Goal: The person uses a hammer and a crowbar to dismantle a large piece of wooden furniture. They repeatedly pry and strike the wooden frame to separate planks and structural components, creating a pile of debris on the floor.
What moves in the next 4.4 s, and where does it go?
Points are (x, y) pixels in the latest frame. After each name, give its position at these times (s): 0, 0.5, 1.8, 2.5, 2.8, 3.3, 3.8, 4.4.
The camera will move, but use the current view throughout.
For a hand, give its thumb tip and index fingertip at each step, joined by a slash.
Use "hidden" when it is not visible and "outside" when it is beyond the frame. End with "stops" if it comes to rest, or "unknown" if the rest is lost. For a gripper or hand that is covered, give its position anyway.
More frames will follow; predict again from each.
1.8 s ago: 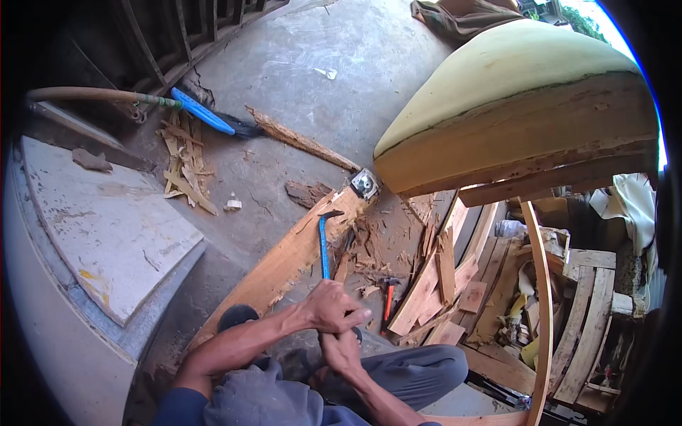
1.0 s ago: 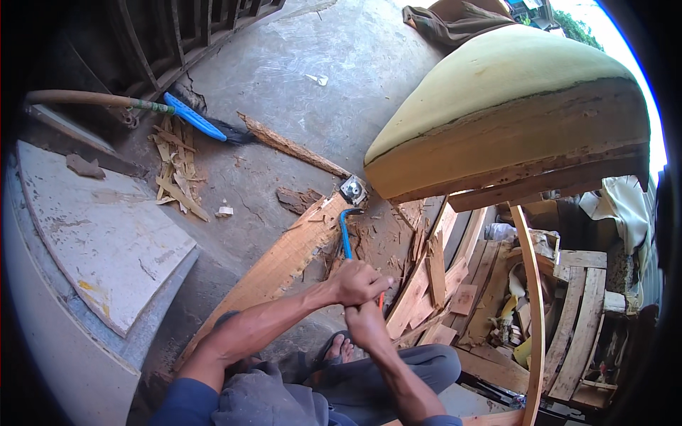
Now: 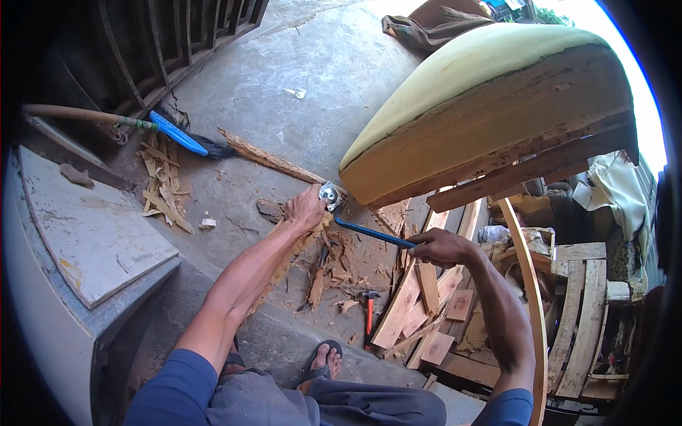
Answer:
blue crowbar: (382, 236) (354, 244) (375, 236) (349, 251) (308, 265) (410, 324) (375, 328) (360, 329)
rotten curved plank with black foot: (279, 266) (276, 266) (282, 265) (279, 270) (281, 272) (265, 268) (249, 269) (242, 213)
square metal mounting plate: (329, 196) (329, 196) (329, 196) (327, 196) (335, 197) (376, 284) (363, 313) (363, 313)
left hand: (326, 201)/(317, 191) (319, 197)/(315, 191) (325, 196)/(320, 193) (328, 196)/(321, 192) (328, 196)/(324, 186) (366, 292)/(374, 281) (243, 271)/(228, 252) (225, 233)/(208, 225)
right hand: (413, 253)/(408, 248) (371, 275)/(374, 270) (408, 259)/(402, 257) (358, 284)/(363, 282) (285, 288)/(293, 289) (418, 358)/(413, 356) (384, 355)/(380, 351) (364, 357)/(365, 350)

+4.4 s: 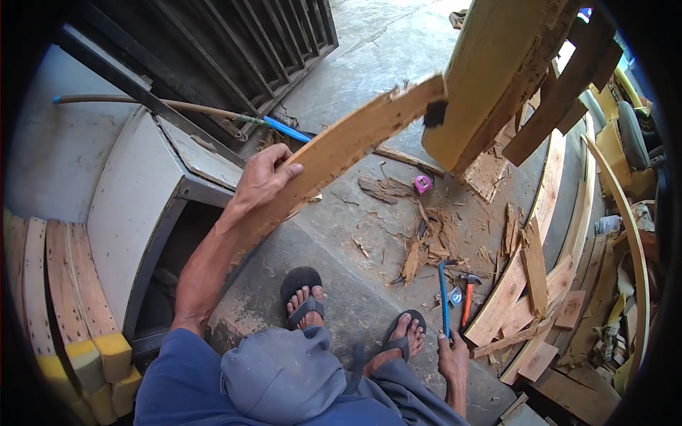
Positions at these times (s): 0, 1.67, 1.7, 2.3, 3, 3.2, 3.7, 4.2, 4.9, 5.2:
blue crowbar: (444, 305) (437, 277) (436, 276) (436, 274) (425, 296) (432, 282) (431, 281) (427, 278) (420, 250) (421, 273)
rotten curved plank with black foot: (320, 160) (338, 168) (339, 169) (336, 174) (336, 174) (336, 172) (331, 175) (345, 200) (352, 204) (350, 203)
left hand: (301, 166)/(290, 163) (328, 165)/(323, 155) (330, 166)/(326, 157) (323, 170)/(319, 159) (323, 172)/(319, 160) (325, 172)/(321, 160) (317, 170)/(315, 163) (322, 171)/(309, 176) (357, 195)/(340, 178) (357, 197)/(339, 180)
right hand: (442, 336)/(447, 332) (454, 304)/(458, 302) (454, 300)/(458, 300) (452, 293)/(457, 297) (438, 327)/(443, 322) (449, 307)/(452, 307) (444, 312)/(452, 308) (439, 309)/(448, 307) (436, 262)/(439, 269) (438, 306)/(444, 306)

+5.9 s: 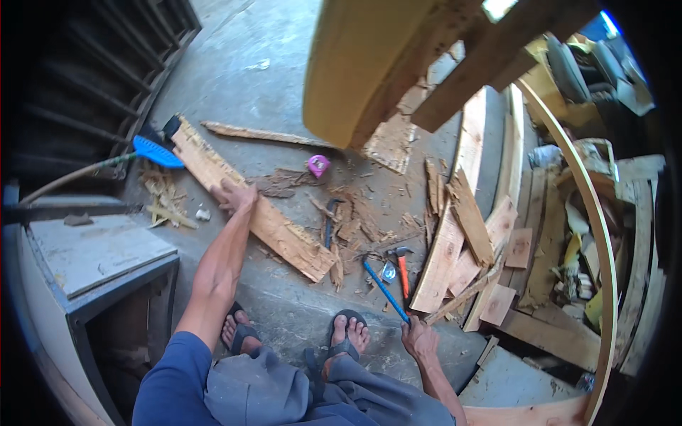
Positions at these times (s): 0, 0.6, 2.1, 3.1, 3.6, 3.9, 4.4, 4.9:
blue crowbar: (388, 294) (410, 301) (408, 303) (406, 297) (386, 288) (386, 284) (387, 288) (400, 253)
rotten curved plank with black foot: (250, 208) (271, 233) (505, 283) stops
left hand: (256, 185)/(221, 181) (292, 239)/(253, 224) (458, 106)/(428, 92) (413, 89)/(401, 78) (457, 46)/(446, 1) unknown
right hand: (405, 326)/(413, 320) (340, 298)/(355, 269) (403, 334)/(418, 318) (382, 305)/(387, 294) (379, 291)/(381, 287) (381, 287)/(383, 282) (382, 289)/(385, 287) (389, 265)/(392, 269)

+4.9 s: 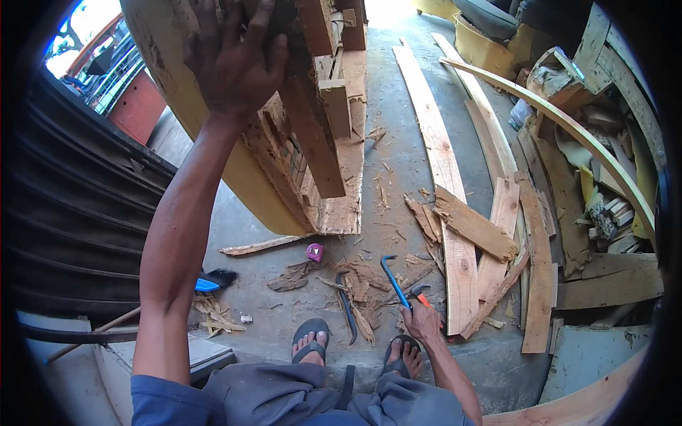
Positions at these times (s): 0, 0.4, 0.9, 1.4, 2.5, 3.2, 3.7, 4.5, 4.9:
blue crowbar: (401, 295) (415, 274) stops
orange-handled claw hammer: (424, 301) (424, 301) (435, 315) (422, 299) (384, 186) (377, 194) (385, 221) (380, 214) (377, 227)
left hand: (280, 36)/(272, 5) (272, 31)/outside (260, 37)/(263, 1) (266, 31)/outside (253, 43)/(255, 7) (258, 41)/(261, 7) (268, 37)/(271, 3) (259, 44)/(259, 9) (267, 40)/(267, 7)
right hand: (404, 308)/(411, 309) (403, 303)/(406, 298) (422, 308)/(427, 298) (421, 307)/(424, 295) (385, 211)/(390, 202) (385, 205)/(392, 209) (383, 236)/(389, 227) (378, 233)/(385, 226) (382, 246)/(388, 235)

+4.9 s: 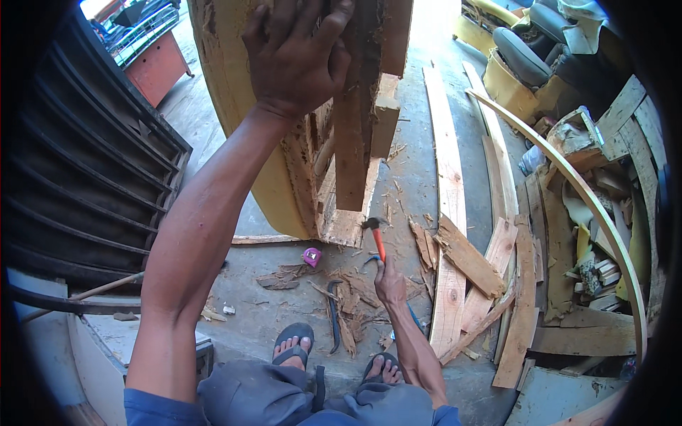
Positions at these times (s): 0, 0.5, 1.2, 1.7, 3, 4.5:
orange-handled claw hammer: (379, 246) (384, 233) (341, 259) (350, 255) (388, 257) (413, 293)
left hand: (333, 40)/(344, 4) (327, 39)/(340, 3) (330, 44)/(340, 7) (331, 42)/(341, 5) (317, 42)/(331, 3) (305, 38)/(325, 5)
right hand: (378, 263)/(386, 254) (378, 254)/(385, 249) (341, 275)/(347, 271) (351, 273)/(359, 269) (386, 274)/(391, 272) (415, 314)/(423, 310)

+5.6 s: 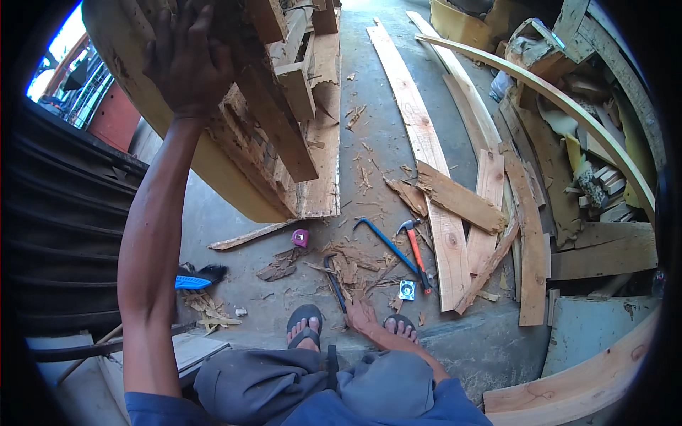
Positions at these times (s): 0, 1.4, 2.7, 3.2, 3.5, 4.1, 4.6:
blue crowbar: (394, 250) (333, 284) (295, 281) (299, 307) (299, 308) (290, 300) (285, 261)
orange-handled claw hammer: (416, 250) (416, 250) (414, 249) (385, 221) (408, 172) (338, 208) (376, 229)
left hand: (215, 37)/(215, 5) (301, 241)/(290, 227) (311, 278)/(308, 277) (318, 303)/(314, 302) (318, 303)/(314, 301) (312, 293)/(309, 291) (307, 257)/(306, 252)
right hand: (346, 313)/(350, 300) (345, 288)/(340, 291) (413, 281)/(422, 269) (375, 257)/(376, 259) (379, 209)/(353, 219) (345, 238)/(350, 258) (377, 255)/(384, 274)

